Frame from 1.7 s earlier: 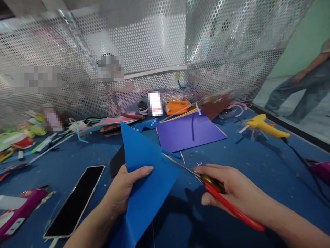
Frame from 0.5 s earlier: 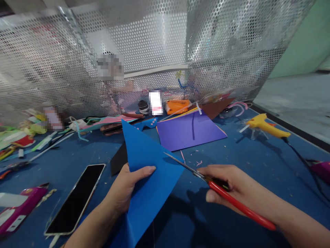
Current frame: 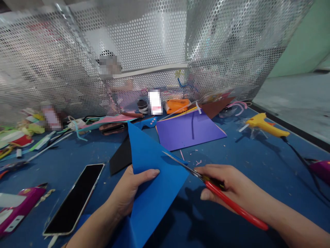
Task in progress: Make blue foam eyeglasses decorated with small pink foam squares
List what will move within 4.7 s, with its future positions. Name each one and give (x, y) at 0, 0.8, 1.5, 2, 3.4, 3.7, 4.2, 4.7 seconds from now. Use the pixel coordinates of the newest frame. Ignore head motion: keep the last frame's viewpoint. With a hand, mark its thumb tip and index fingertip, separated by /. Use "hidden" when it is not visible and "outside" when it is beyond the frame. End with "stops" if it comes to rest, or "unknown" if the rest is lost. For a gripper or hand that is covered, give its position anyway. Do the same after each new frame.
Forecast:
left hand: (161, 171)/(160, 163) (162, 170)/(160, 161) (155, 160)/(154, 164) (156, 159)/(155, 164) (154, 162)/(154, 165) (158, 163)/(154, 170) (162, 165)/(161, 169) (161, 165)/(161, 167)
right hand: (196, 194)/(194, 184) (193, 193)/(198, 189) (193, 196)/(195, 184) (194, 196)/(204, 192) (195, 195)/(203, 191) (194, 194)/(200, 190) (192, 193)/(191, 187) (192, 193)/(190, 189)

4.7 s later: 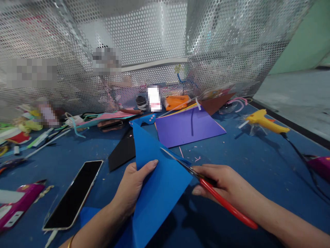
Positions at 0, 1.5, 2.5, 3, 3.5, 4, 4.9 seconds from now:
red and yellow handled scissors: (200, 177) (202, 161) (240, 150) (221, 172) (266, 240) (226, 237) (230, 234)
large blue foam sheet: (158, 182) (164, 191) (174, 153) (163, 162) (159, 163) (159, 165) (161, 166)
left hand: (160, 161)/(159, 163) (177, 181)/(175, 176) (167, 147)/(166, 146) (183, 193)/(180, 187) (173, 197)/(174, 203) (173, 199)/(174, 202) (176, 199)/(179, 203)
right hand: (189, 189)/(188, 185) (191, 179)/(187, 160) (220, 153)/(224, 154) (204, 174)/(215, 174) outside/(248, 223) outside outside/(221, 245)

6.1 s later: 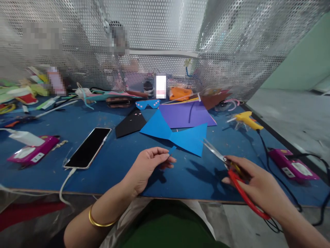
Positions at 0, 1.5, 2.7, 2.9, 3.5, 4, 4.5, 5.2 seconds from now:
red and yellow handled scissors: (229, 165) (188, 169) (188, 172) (188, 172) (195, 166) (188, 170) stops
narrow blue foam strip: (172, 149) (163, 150) (164, 151) (163, 151) (161, 148) (163, 150) stops
left hand: (170, 154)/(169, 154) (163, 152)/(165, 159) (163, 154)/(163, 163) (163, 154)/(163, 164) (161, 150)/(161, 150) (162, 152)/(163, 155) (162, 152)/(163, 157) (162, 153)/(163, 158)
right hand: (222, 175)/(223, 159) (189, 177)/(182, 162) (188, 182)/(182, 163) (189, 181)/(182, 163) (189, 180)/(189, 158) (188, 182)/(182, 160) (192, 181)/(181, 160) (191, 181)/(181, 163)

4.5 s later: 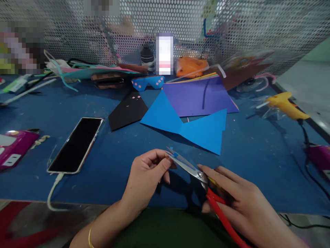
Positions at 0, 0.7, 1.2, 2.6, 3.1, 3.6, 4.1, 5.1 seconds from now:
red and yellow handled scissors: (206, 180) (206, 181) (206, 181) (258, 160) (259, 161) stops
narrow blue foam strip: (174, 155) (174, 156) (172, 155) hidden (167, 150) (166, 149) (168, 150) hidden
tiny blue foam square: hidden hidden (172, 148) (172, 148) (172, 148) (172, 148) (172, 148) (180, 153)
left hand: (172, 156)/(174, 162) (172, 157)/(174, 163) (173, 156)/(175, 163) (172, 150)/(171, 153) (169, 148)/(172, 148) (169, 147)/(171, 146) (171, 147)/(172, 147) (173, 151)/(171, 154)
right hand: (211, 191)/(197, 166) (210, 192)/(196, 168) (210, 191)/(197, 169) (266, 170)/(234, 153) (265, 173)/(238, 154) (265, 173)/(237, 153) (259, 170)/(237, 152) (261, 168)/(238, 153)

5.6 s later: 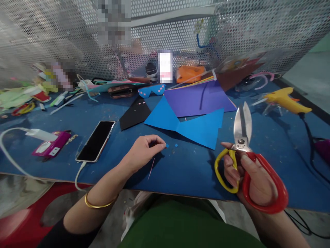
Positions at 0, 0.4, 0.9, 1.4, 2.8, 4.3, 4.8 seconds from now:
red and yellow handled scissors: (242, 147) (241, 148) (241, 148) (240, 147) (241, 148) (201, 168) (198, 164)
narrow blue foam strip: hidden hidden hidden hidden (174, 142) (162, 145) (161, 158)
tiny blue foam square: (167, 145) (157, 138) (133, 119) stops
left hand: (166, 145)/(164, 149) (153, 137)/(154, 141) (132, 116)/(129, 114) (152, 129)/(152, 131) (174, 146)/(175, 145) (161, 145)/(167, 147) (160, 148)/(163, 146)
right hand: (238, 152)/(224, 144) (237, 153)/(223, 145) (235, 155)/(225, 150) (236, 153)/(222, 145) (238, 154)/(223, 145) (193, 186)/(194, 158) (189, 181)/(192, 155)

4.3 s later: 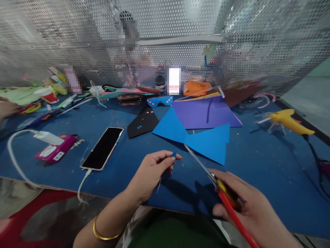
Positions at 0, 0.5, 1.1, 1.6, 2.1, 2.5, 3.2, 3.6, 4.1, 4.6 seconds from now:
red and yellow handled scissors: (217, 185) (212, 180) (210, 184) (212, 174) (207, 179) (205, 179) (211, 177) (215, 175) (221, 139) (228, 140)
narrow blue foam strip: (174, 156) (173, 171) (178, 170) (175, 166) (175, 166) (175, 166) (176, 168) (186, 167) (198, 145) (201, 146)
left hand: (176, 157)/(180, 159) (175, 160)/(176, 159) (172, 161)/(173, 164) (152, 139)/(156, 134) (142, 126)/(138, 123) (142, 125)/(139, 122) (178, 164)/(175, 156) (184, 156)/(181, 155) (188, 135)/(183, 139) (188, 136)/(184, 140)
right hand: (210, 204)/(207, 173) (204, 198)/(204, 170) (199, 205)/(202, 172) (203, 185)/(208, 164) (203, 188)/(206, 164) (203, 187)/(204, 165) (207, 184)/(209, 163) (208, 184)/(213, 163) (208, 150)/(208, 138) (213, 149)/(214, 139)

